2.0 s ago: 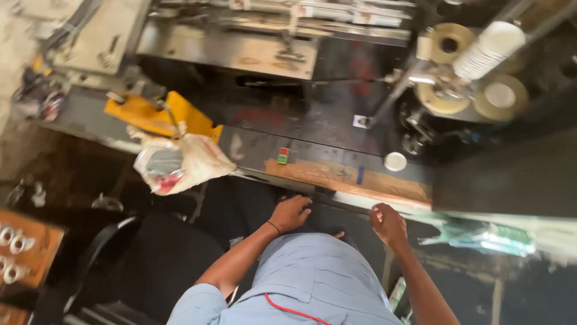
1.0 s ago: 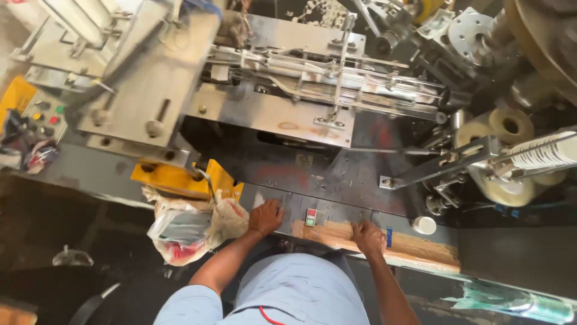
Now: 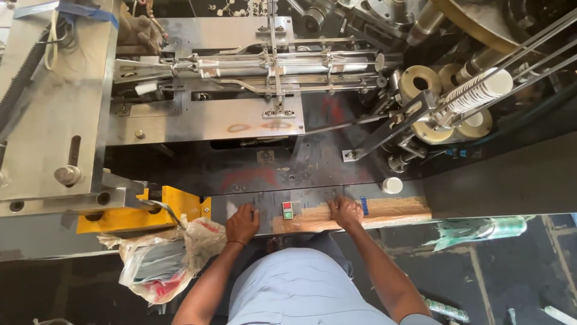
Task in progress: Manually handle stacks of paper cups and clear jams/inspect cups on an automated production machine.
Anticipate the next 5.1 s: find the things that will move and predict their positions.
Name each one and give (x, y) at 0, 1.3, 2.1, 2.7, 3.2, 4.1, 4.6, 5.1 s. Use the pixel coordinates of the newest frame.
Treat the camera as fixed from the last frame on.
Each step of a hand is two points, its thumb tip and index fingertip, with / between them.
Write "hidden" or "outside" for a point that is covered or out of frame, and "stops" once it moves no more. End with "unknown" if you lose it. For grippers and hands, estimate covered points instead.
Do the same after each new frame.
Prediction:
short stack of paper cups: (391, 185) (391, 185) (391, 185) (391, 185) (391, 185) (331, 203) (290, 215) (292, 210)
left hand: (256, 210)/(251, 210) (254, 217)/(250, 217) (254, 218)/(250, 216) (258, 217)/(252, 217) (269, 213)/(262, 212) (295, 213)/(287, 202) (297, 217)/(297, 205) (297, 212)/(297, 202)
right hand: (328, 202)/(337, 207) (327, 204)/(336, 206) (327, 203)/(337, 205) (328, 203)/(337, 205) (339, 202)/(346, 198) (324, 208)/(339, 185) unknown

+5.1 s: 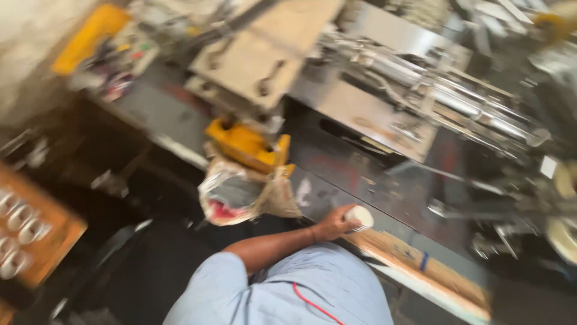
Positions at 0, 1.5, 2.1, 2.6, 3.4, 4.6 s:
long stack of paper cups: hidden (437, 240) (391, 257) (385, 266) (378, 272) (359, 229)
left hand: (360, 223)/(364, 214) (404, 261)/(413, 241) (408, 235)/(417, 257) (426, 238)/(433, 252) (426, 247)/(441, 244) (335, 233)/(340, 206)
right hand: (547, 171)/(573, 151) (425, 262)/(449, 228) (440, 246)/(436, 223) (462, 247)/(468, 226) (454, 250)/(428, 237) (383, 254)/(393, 247)

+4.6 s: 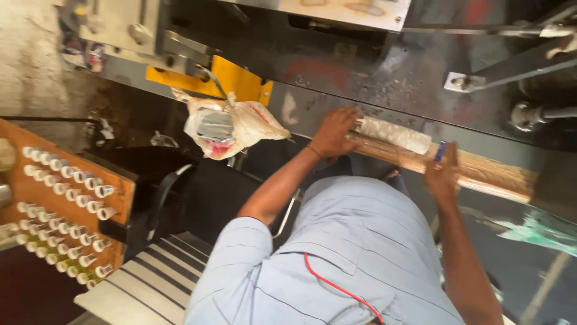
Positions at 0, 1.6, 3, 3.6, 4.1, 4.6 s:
long stack of paper cups: (389, 135) (386, 130) (368, 137) (376, 132) (377, 131) (367, 135)
left hand: (358, 144)/(360, 113) (370, 138)/(377, 110) (385, 156)/(406, 136) (398, 152)/(423, 134) (398, 149)/(419, 126) (389, 155)/(405, 124)

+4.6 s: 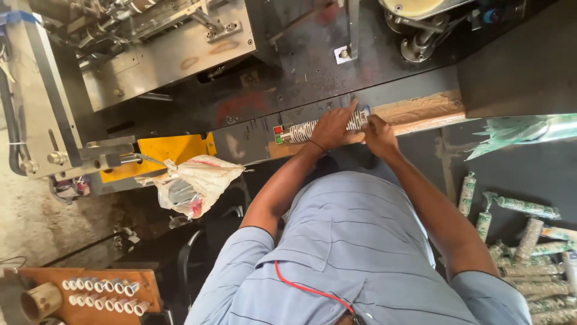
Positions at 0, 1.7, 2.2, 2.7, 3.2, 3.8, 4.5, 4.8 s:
long stack of paper cups: (326, 127) (334, 134) (334, 134) (334, 134) (334, 134) (363, 118) (355, 115) (364, 113)
clear plastic sleeve with green print: hidden hidden (440, 156) (394, 160) (384, 163) hidden hidden (363, 146)
left hand: (360, 133)/(357, 100) (536, 147)/(567, 123) (425, 149)/(429, 140) (365, 141)/(374, 138) (351, 138)/(357, 130) (332, 129)/(322, 117) (363, 123)/(348, 97) (351, 104)/(358, 101)

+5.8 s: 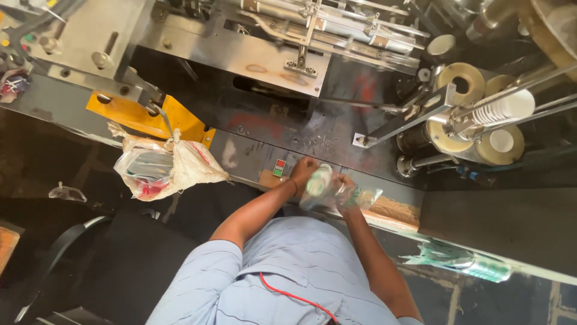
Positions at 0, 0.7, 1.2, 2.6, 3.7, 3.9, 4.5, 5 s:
long stack of paper cups: (317, 186) (353, 192) (336, 219) (309, 196) (290, 170) (318, 188) (315, 214) outside
clear plastic sleeve with green print: (332, 190) (362, 188) (340, 218) (310, 193) (289, 168) (316, 185) (315, 213) outside
left hand: (319, 164)/(317, 163) (344, 223)/(352, 183) (350, 226)/(345, 193) (307, 207)/(304, 207) (289, 171)/(294, 169) (293, 172)/(299, 171) (290, 204)/(294, 206) (282, 178)/(288, 167)
right hand: (336, 178)/(332, 177) (385, 186)/(391, 187) (339, 222)/(349, 221) (314, 202)/(318, 188) (286, 183)/(291, 175) (287, 181)/(291, 177) (287, 215)/(309, 193) outside

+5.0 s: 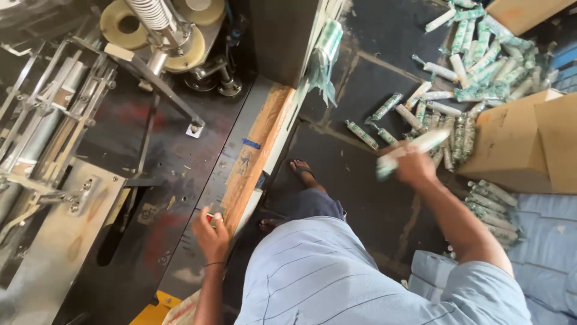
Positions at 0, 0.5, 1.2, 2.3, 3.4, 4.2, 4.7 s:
long stack of paper cups: (415, 149) (468, 119) hidden hidden hidden hidden hidden
clear plastic sleeve with green print: (415, 149) (468, 119) hidden hidden hidden hidden hidden
long stack of paper cups: (151, 13) (151, 13) (151, 13) (151, 13) hidden outside outside
left hand: (217, 216)/(206, 208) (208, 231)/(190, 223) (174, 233)/(146, 237) (175, 246)/(151, 253) (181, 241)/(158, 248) (165, 244)/(142, 250) (127, 234)/(127, 202)
right hand: (394, 171)/(390, 160) (393, 284)/(389, 272) (336, 218)/(322, 212) (288, 253)/(289, 268) (231, 162)/(201, 178) outside (37, 214)/outside

